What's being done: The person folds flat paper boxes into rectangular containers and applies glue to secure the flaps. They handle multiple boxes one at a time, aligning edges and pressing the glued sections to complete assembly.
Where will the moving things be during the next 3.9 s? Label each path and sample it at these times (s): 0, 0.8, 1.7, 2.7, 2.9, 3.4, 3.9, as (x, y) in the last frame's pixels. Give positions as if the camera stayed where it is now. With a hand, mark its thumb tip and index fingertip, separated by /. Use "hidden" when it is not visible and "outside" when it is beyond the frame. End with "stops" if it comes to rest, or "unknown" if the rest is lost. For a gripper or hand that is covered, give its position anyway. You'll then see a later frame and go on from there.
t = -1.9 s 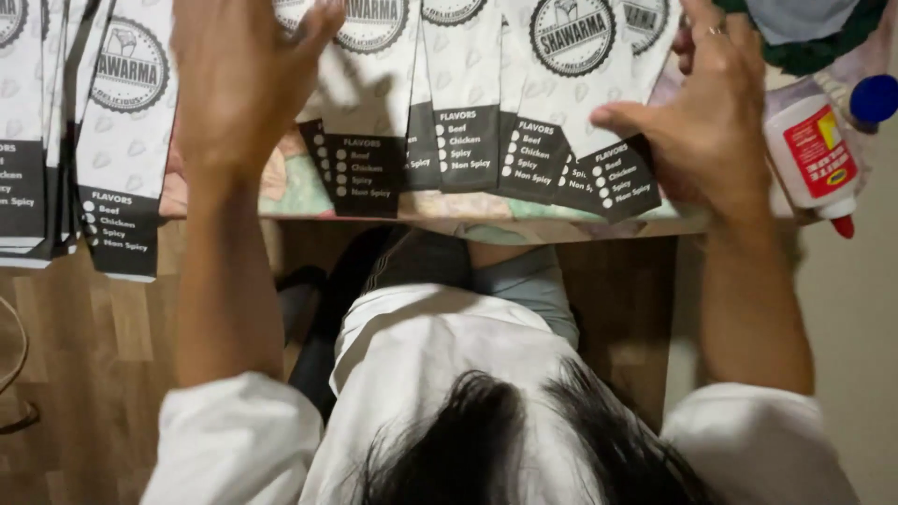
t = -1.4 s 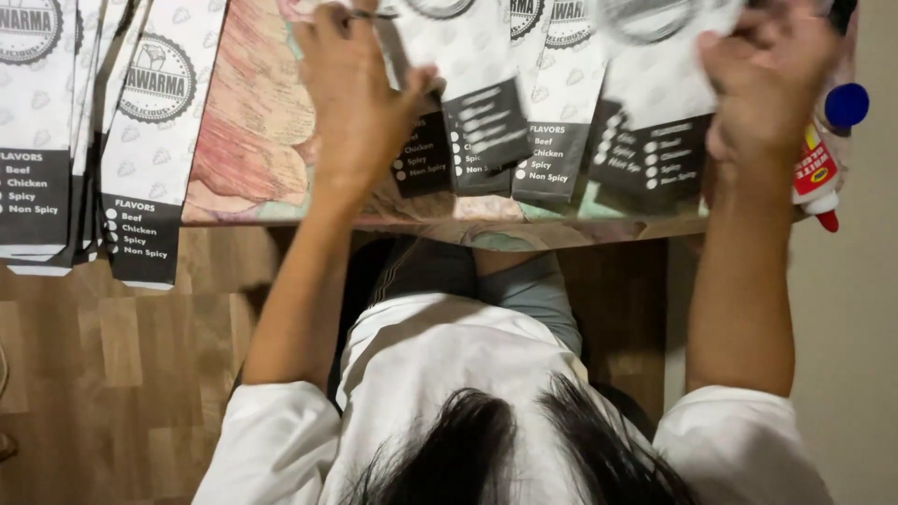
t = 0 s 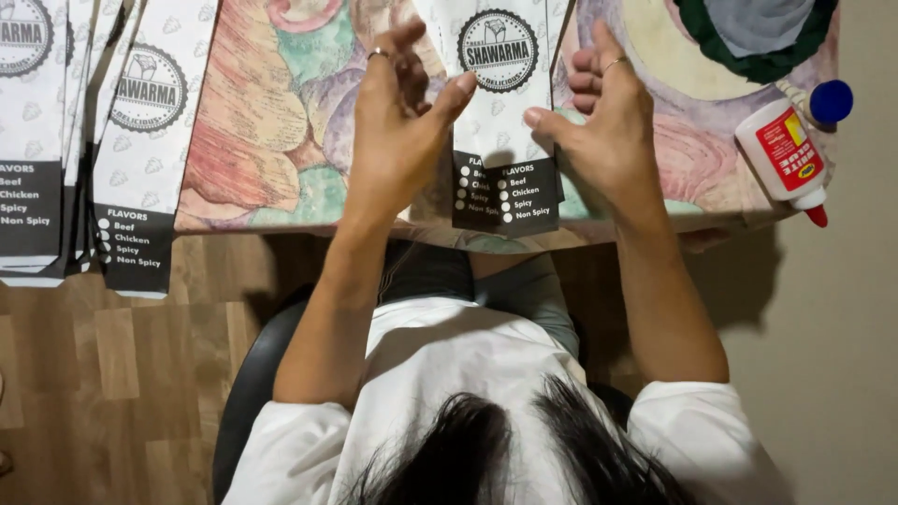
stack of white and black shawarma boxes: (501, 98) (479, 100) (441, 79) (485, 120) (494, 154) (491, 141) (495, 142)
left hand: (475, 77)/(428, 30) (459, 82)/(425, 38) (444, 111)/(421, 69) (410, 138)/(350, 65) (443, 146)/(390, 66) (447, 130)/(406, 65) (448, 131)/(405, 69)
right hand: (526, 110)/(609, 15) (461, 107)/(492, 75) (607, 104)/(585, 81) (649, 136)/(674, 117) (710, 144)/(702, 133) (722, 137)/(739, 140) (706, 160)/(758, 146)

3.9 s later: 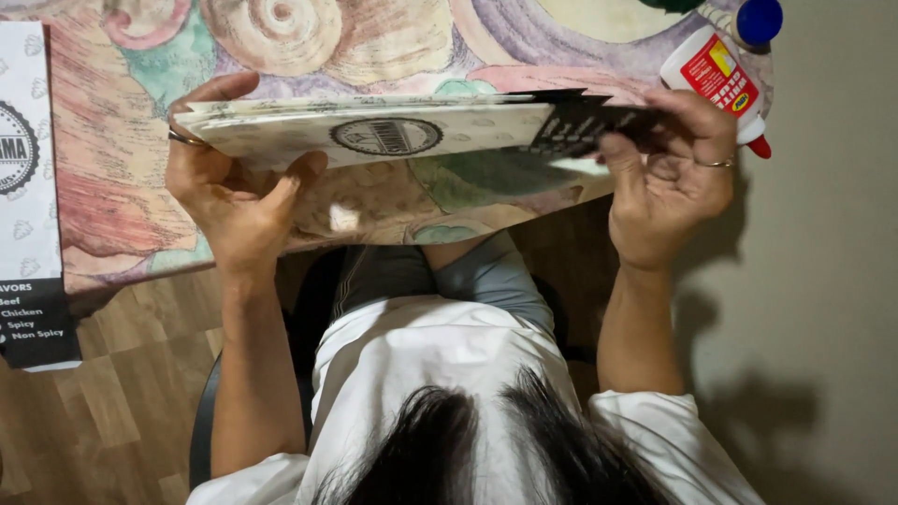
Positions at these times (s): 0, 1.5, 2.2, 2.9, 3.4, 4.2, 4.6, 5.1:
stack of white and black shawarma boxes: (414, 130) (402, 138) (398, 141) (392, 132) (387, 134) (393, 143) stops
left hand: (321, 145)/(247, 86) (329, 162)/(259, 93) (331, 165)/(256, 95) (312, 137)/(252, 99) (316, 151)/(249, 100) (323, 159)/(247, 102) (327, 156)/(250, 98) (327, 151)/(252, 98)
right hand: (610, 126)/(660, 102) (570, 150)/(610, 111) (610, 141)/(597, 126) (585, 107)/(602, 83) (588, 123)/(599, 103) (597, 121)/(601, 104) (591, 142)/(602, 121) (593, 149)/(598, 136)

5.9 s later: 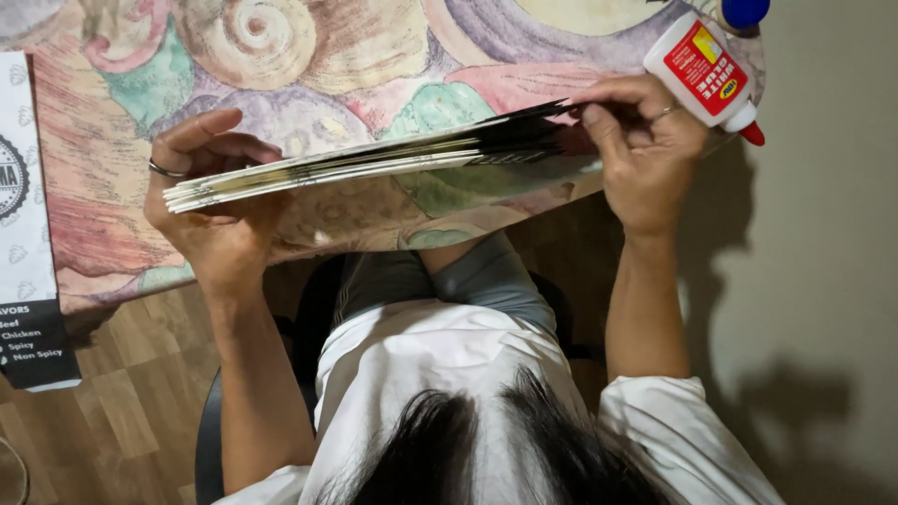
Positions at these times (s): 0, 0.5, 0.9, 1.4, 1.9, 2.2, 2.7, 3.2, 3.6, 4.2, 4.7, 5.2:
stack of white and black shawarma boxes: (372, 157) (368, 156) (362, 156) (369, 162) (370, 162) (365, 166) (379, 183) (380, 179) (448, 274) (489, 336) (413, 304) (463, 292)
left hand: (304, 166)/(229, 118) (301, 162)/(228, 116) (294, 160)/(237, 123) (290, 164)/(229, 124) (291, 163)/(230, 123) (288, 159)/(238, 125) (310, 177)/(256, 139) (306, 186)/(273, 153) (280, 287)/(180, 181) (515, 330)/(497, 313) (409, 261)/(415, 253) (496, 340)/(460, 214)
right hand: (586, 97)/(585, 93) (568, 100)/(566, 77) (571, 117)/(561, 112) (556, 118)/(568, 95) (575, 112)/(562, 99) (548, 169)/(563, 99) (529, 173)/(558, 79) (565, 154)/(554, 145) (632, 204)/(735, 134) (538, 311)/(559, 291) (541, 252)/(562, 269) (496, 267)/(497, 242)

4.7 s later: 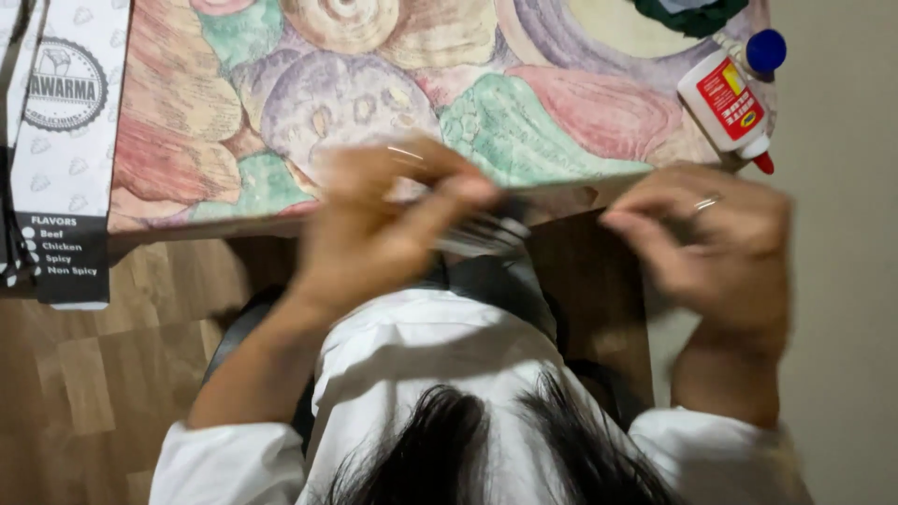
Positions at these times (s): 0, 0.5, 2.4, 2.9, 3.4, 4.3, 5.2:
stack of white and black shawarma boxes: (484, 231) (525, 231) hidden hidden hidden hidden hidden
white and black shawarma box: hidden hidden hidden (441, 16) (502, 39) (528, 55) (533, 47)
white and black shawarma box: hidden hidden hidden (394, 18) (426, 65) (405, 63) (405, 63)
left hand: (491, 188)/(491, 187) (546, 281)/(524, 169) (192, 118)/(125, 70) (409, 123)/(389, 61) (414, 152)/(397, 100) (525, 167)/(520, 162) (507, 143)/(524, 144)
right hand: (595, 207)/(614, 222) (564, 205)/(575, 176) outside (432, 138)/(416, 80) (492, 128)/(488, 62) (537, 165)/(543, 161) (549, 148)/(542, 139)

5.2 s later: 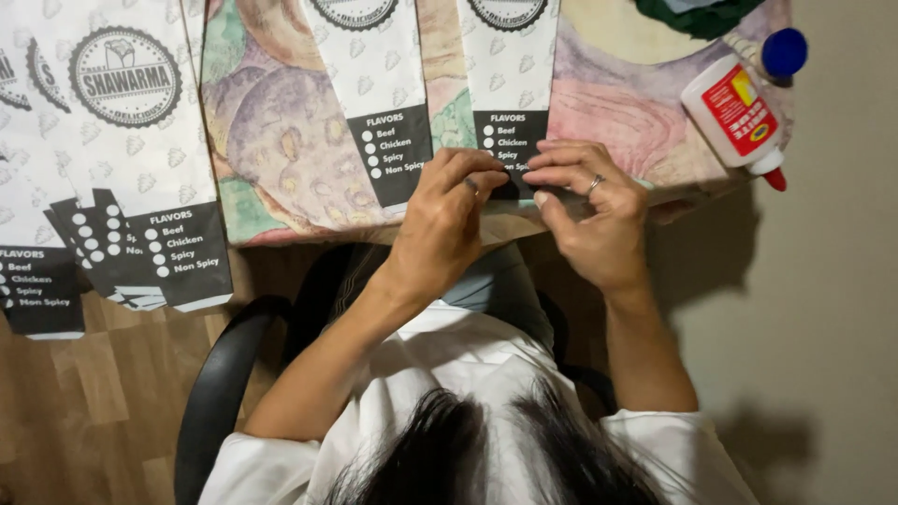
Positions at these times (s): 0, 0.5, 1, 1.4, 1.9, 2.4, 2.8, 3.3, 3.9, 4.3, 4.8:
white and black shawarma box: (511, 84) (597, 76) (649, 91) (649, 91) (649, 91) (655, 84) (668, 93) (642, 63) (638, 92) stops
white and black shawarma box: (379, 91) (456, 81) (537, 91) (537, 91) (542, 90) (554, 81) (604, 83) (558, 102) stops
white and black shawarma box: hidden hidden hidden hidden hidden hidden hidden hidden (450, 109) (442, 117) (474, 104)
white and black shawarma box: hidden hidden hidden hidden hidden hidden hidden hidden hidden (389, 123) (418, 103)
white and black shawarma box: hidden hidden hidden hidden hidden hidden hidden hidden (240, 133) (230, 132) (220, 147)
left hand: (488, 180)/(507, 181) (472, 185)/(486, 141) (529, 199)/(528, 181) (537, 200)/(532, 193) (535, 185)/(533, 177) (524, 192)/(545, 149) (554, 179)/(579, 139) (174, 175)/(142, 125) (422, 113)/(306, 64) (365, 134)/(330, 69) (425, 166)/(428, 105)
right hand: (535, 182)/(526, 175) (589, 176)/(573, 148) (556, 194)/(562, 176) (546, 195)/(551, 188) (546, 181)/(556, 179) (639, 160)/(633, 139) (648, 165)/(652, 142) (644, 164)/(643, 144) (522, 196)/(501, 206) (453, 203)/(447, 179) (458, 201)/(468, 143)

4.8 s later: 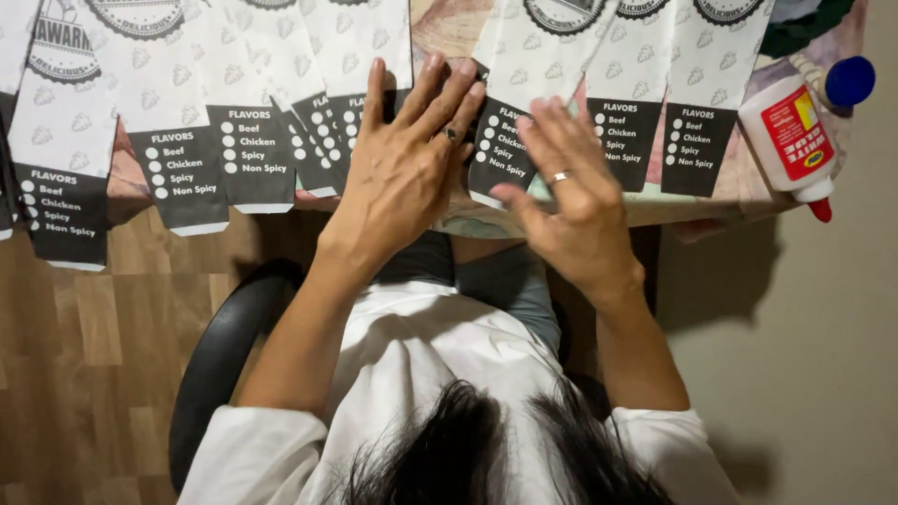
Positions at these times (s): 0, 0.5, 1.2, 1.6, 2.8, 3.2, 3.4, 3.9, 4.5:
white and black shawarma box: (533, 84) (559, 89) (552, 91) (550, 92) (567, 86) stops
white and black shawarma box: (473, 77) (425, 76) (422, 73) (422, 73) (422, 73) (448, 83) (501, 94) (498, 96) (490, 96)
white and black shawarma box: (362, 73) (324, 77) (327, 86) stops
left hand: (470, 142)/(484, 80) (434, 145)/(410, 97) (533, 197)/(535, 180) (536, 178)/(531, 181) (543, 183)/(567, 151) (431, 184)/(467, 123) (493, 193)/(512, 144) (500, 197)/(496, 178) (487, 180)/(485, 183)
right hand: (496, 183)/(518, 125) (526, 192)/(546, 121) (546, 195)/(557, 188) (549, 180)/(560, 185) (633, 174)/(632, 153) (585, 176)/(583, 150) (543, 184)/(546, 158) (510, 198)/(520, 183) (506, 180)/(515, 181)

